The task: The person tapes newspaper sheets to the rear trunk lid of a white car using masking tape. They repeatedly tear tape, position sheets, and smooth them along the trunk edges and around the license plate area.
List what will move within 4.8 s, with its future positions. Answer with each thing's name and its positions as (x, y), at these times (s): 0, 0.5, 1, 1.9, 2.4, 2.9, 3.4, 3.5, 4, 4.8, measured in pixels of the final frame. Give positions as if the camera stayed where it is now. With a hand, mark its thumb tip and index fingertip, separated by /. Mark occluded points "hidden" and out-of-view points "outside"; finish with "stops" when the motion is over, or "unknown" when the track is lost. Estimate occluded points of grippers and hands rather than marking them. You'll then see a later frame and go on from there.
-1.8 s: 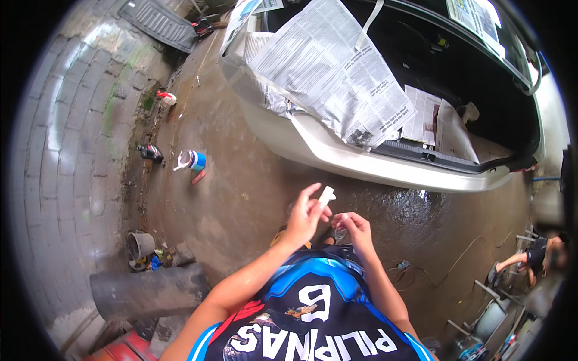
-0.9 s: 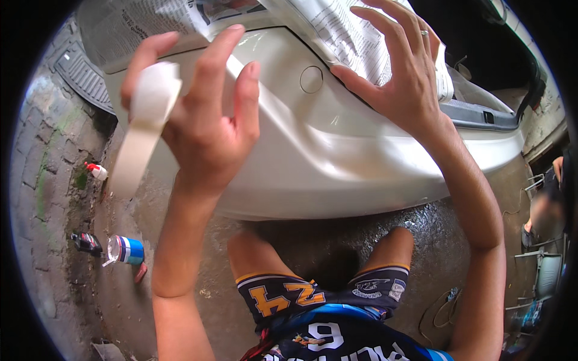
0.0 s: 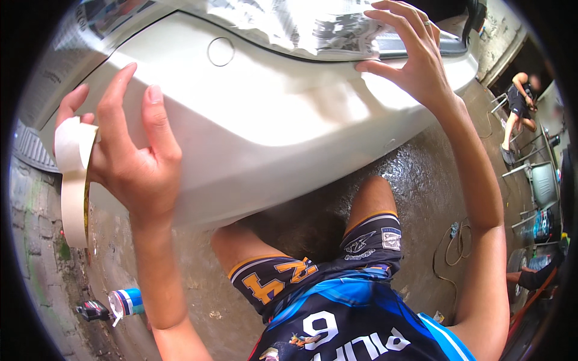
masking tape roll: (76, 183) (219, 38) (242, 20) (319, 208) (316, 218) (298, 225) (313, 246) (290, 246) (313, 256) (347, 269)
text-heavy newspaper sheet: (303, 25) (301, 28) (286, 7) (295, 10) stops
left hand: (148, 88)/(139, 67) (296, 68)/(304, 30) (314, 60)/(335, 20) (348, 273)/(359, 257) (363, 264)/(354, 262) (350, 270)/(342, 267) (338, 268)/(319, 189) (307, 259)/(298, 194) (329, 227)/(323, 227) (369, 277)/(385, 252)
right hand: (369, 61)/(376, 18) (378, 63)/(383, 54) (399, 62)/(405, 56) (394, 215)/(396, 167) (384, 239)/(381, 201) (364, 220)/(362, 206) (367, 204)/(365, 196) (364, 206)/(362, 198) (377, 173)/(379, 160) (357, 240)/(350, 235)

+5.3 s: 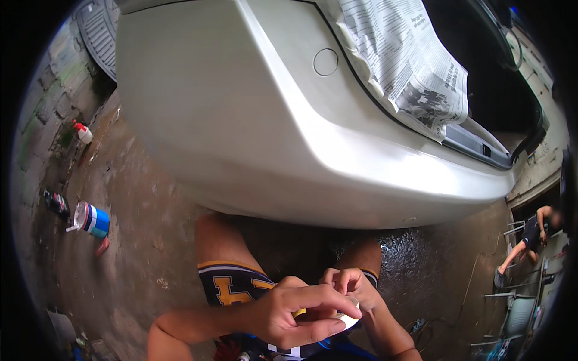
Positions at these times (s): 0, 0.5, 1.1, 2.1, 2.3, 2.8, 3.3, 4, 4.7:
masking tape roll: (330, 312) (301, 277) (346, 197) (354, 45) (281, 29) outside (477, 112) hidden hidden
text-heavy newspaper sheet: (402, 63) (402, 63) (402, 63) (386, 14) (375, 9) outside stops
left hand: (333, 325)/(354, 313) (254, 265)/(284, 234) (334, 258)/(379, 235) (382, 114)/(424, 88) (344, 89)/(377, 54) (284, 58)/(309, 16) (519, 262)/(516, 235) unknown
right hand: (348, 303)/(341, 294) (352, 260)/(354, 252) (428, 172)/(433, 151) (425, 137)/(438, 134) (424, 139)/(436, 134) (432, 154)/(441, 134) (462, 190)/(467, 183) (493, 157)/(490, 157) (496, 142)/(493, 140)

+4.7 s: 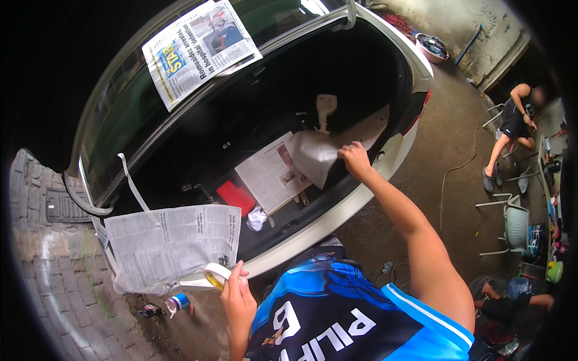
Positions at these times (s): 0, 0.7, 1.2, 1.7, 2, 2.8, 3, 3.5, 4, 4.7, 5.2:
masking tape roll: (219, 276) (269, 237) (206, 226) (187, 230) (192, 232) (200, 225) (210, 217) (201, 206) (210, 192) (247, 211) (197, 255)
Business newspaper sheet: (316, 155) (294, 189) (270, 186) (262, 188) (254, 203) (256, 207) (268, 197) (311, 189) (389, 199) (322, 208) (226, 175)
newspaper sheet with QR code: hidden hidden hidden hidden hidden hidden hidden (260, 157) (265, 168) (254, 186) (254, 186)
left hand: (242, 280)/(240, 264) (257, 210)/(271, 209) (231, 217)/(234, 225) (221, 226)/(213, 241) (236, 225)/(226, 234) (244, 221)/(229, 237) (248, 216)/(242, 230) (217, 185)/(223, 189) (231, 174)/(230, 179) (298, 229)/(293, 209) (227, 251)/(229, 254)
right hand: (343, 156)/(340, 156) (346, 179)/(343, 180) (346, 169)/(336, 161) (305, 134)/(301, 125) (263, 178)/(256, 159) (264, 197)/(260, 164) (283, 181)/(277, 152) (377, 170)/(382, 141) (421, 202)/(423, 193) (329, 184)/(315, 180) (199, 120)/(189, 118)

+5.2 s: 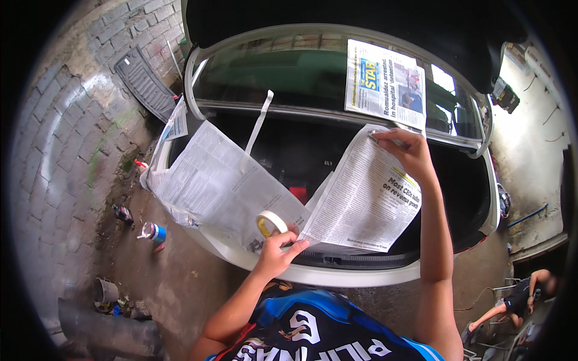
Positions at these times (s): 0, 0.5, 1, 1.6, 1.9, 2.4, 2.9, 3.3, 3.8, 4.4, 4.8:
masking tape roll: (272, 227) (247, 163) (269, 132) (227, 156) (224, 158) (236, 147) (235, 145) (239, 139) (285, 104) (356, 70) (359, 64)
Business newspaper sheet: (363, 194) (330, 152) (356, 124) (315, 145) (307, 145) (325, 142) (325, 136) (333, 131) (367, 124) stops
folded STAR newspaper: (386, 86) (386, 86) (386, 86) (407, 97) (396, 90) (433, 102) (440, 103) stops
left hand: (307, 244)/(299, 247) (281, 159)/(279, 165) (305, 130)/(299, 135) (249, 152)/(247, 158) (244, 154)/(244, 161) (259, 143)/(258, 152) (260, 140)/(259, 149) (270, 135)/(265, 145) (317, 105)/(310, 110) (359, 86)/(363, 54) (359, 74)/(364, 55)
right hand: (381, 145)/(375, 136) (331, 63)/(329, 53) (359, 78)/(357, 73) (415, 118)/(444, 131) (403, 107)/(424, 114) (448, 118)/(460, 122) (368, 95)/(380, 79) (377, 87)/(382, 77) (368, 68)/(366, 64) stops

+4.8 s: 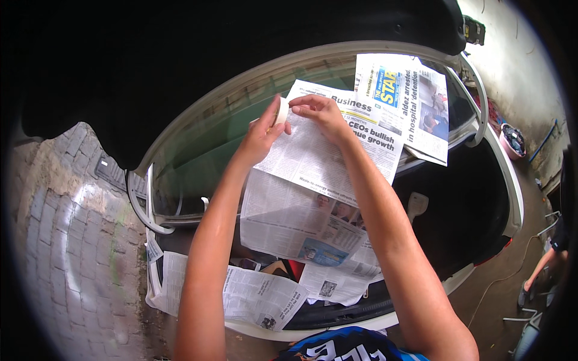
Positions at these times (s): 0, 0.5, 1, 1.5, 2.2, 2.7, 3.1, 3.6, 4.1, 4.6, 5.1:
masking tape roll: (279, 113) (276, 113) (273, 112) (269, 118) (268, 209) (271, 181) (275, 175) (274, 173) (259, 177) (274, 165) (272, 167)
Business newspaper sheet: (321, 176) (321, 176) (321, 176) (321, 176) (312, 176) (308, 175) (309, 174) (307, 174) (314, 174) (313, 176) (320, 179)
left hand: (284, 127)/(281, 97) (278, 134)/(287, 127) (275, 132)/(280, 122) (275, 124)/(269, 105) (274, 179)/(274, 183) (275, 154)/(279, 163) (273, 151)/(279, 157) (270, 150)/(276, 156) (264, 150)/(266, 158) (264, 149)/(267, 160) (276, 169)/(263, 164)
right hand: (292, 111)/(290, 103) (292, 108)/(290, 99) (294, 110)/(292, 107) (296, 100)/(298, 100) (301, 87)/(304, 84) (308, 74)/(312, 72) (308, 73)/(312, 70) (302, 74)/(303, 69) (291, 86)/(297, 79) (283, 97)/(293, 82) (282, 166)/(269, 137)

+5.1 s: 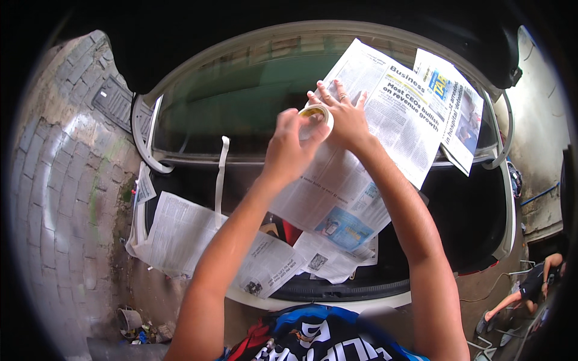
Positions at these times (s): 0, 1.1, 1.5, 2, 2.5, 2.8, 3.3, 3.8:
masking tape roll: (315, 123) (229, 250) (234, 248) (244, 238) (252, 239) (258, 240) (267, 240) (274, 285)
Business newspaper sheet: (361, 149) (353, 149) (345, 161) (348, 159) (349, 155) (352, 154) (354, 154) (369, 162)
left hand: (322, 126)/(304, 117) (235, 229)/(241, 232) (240, 226)/(246, 231) (247, 222)/(250, 226) (255, 217)/(256, 207) (259, 211)/(263, 209) (258, 214)/(263, 208) (243, 283)/(220, 263)
right hand: (316, 125)/(311, 93) (274, 195)/(273, 194) (267, 211)/(266, 207) (267, 211)/(264, 209) (267, 206)/(265, 205) (267, 207)/(265, 206) (267, 209)/(265, 206) (270, 276)/(266, 267)

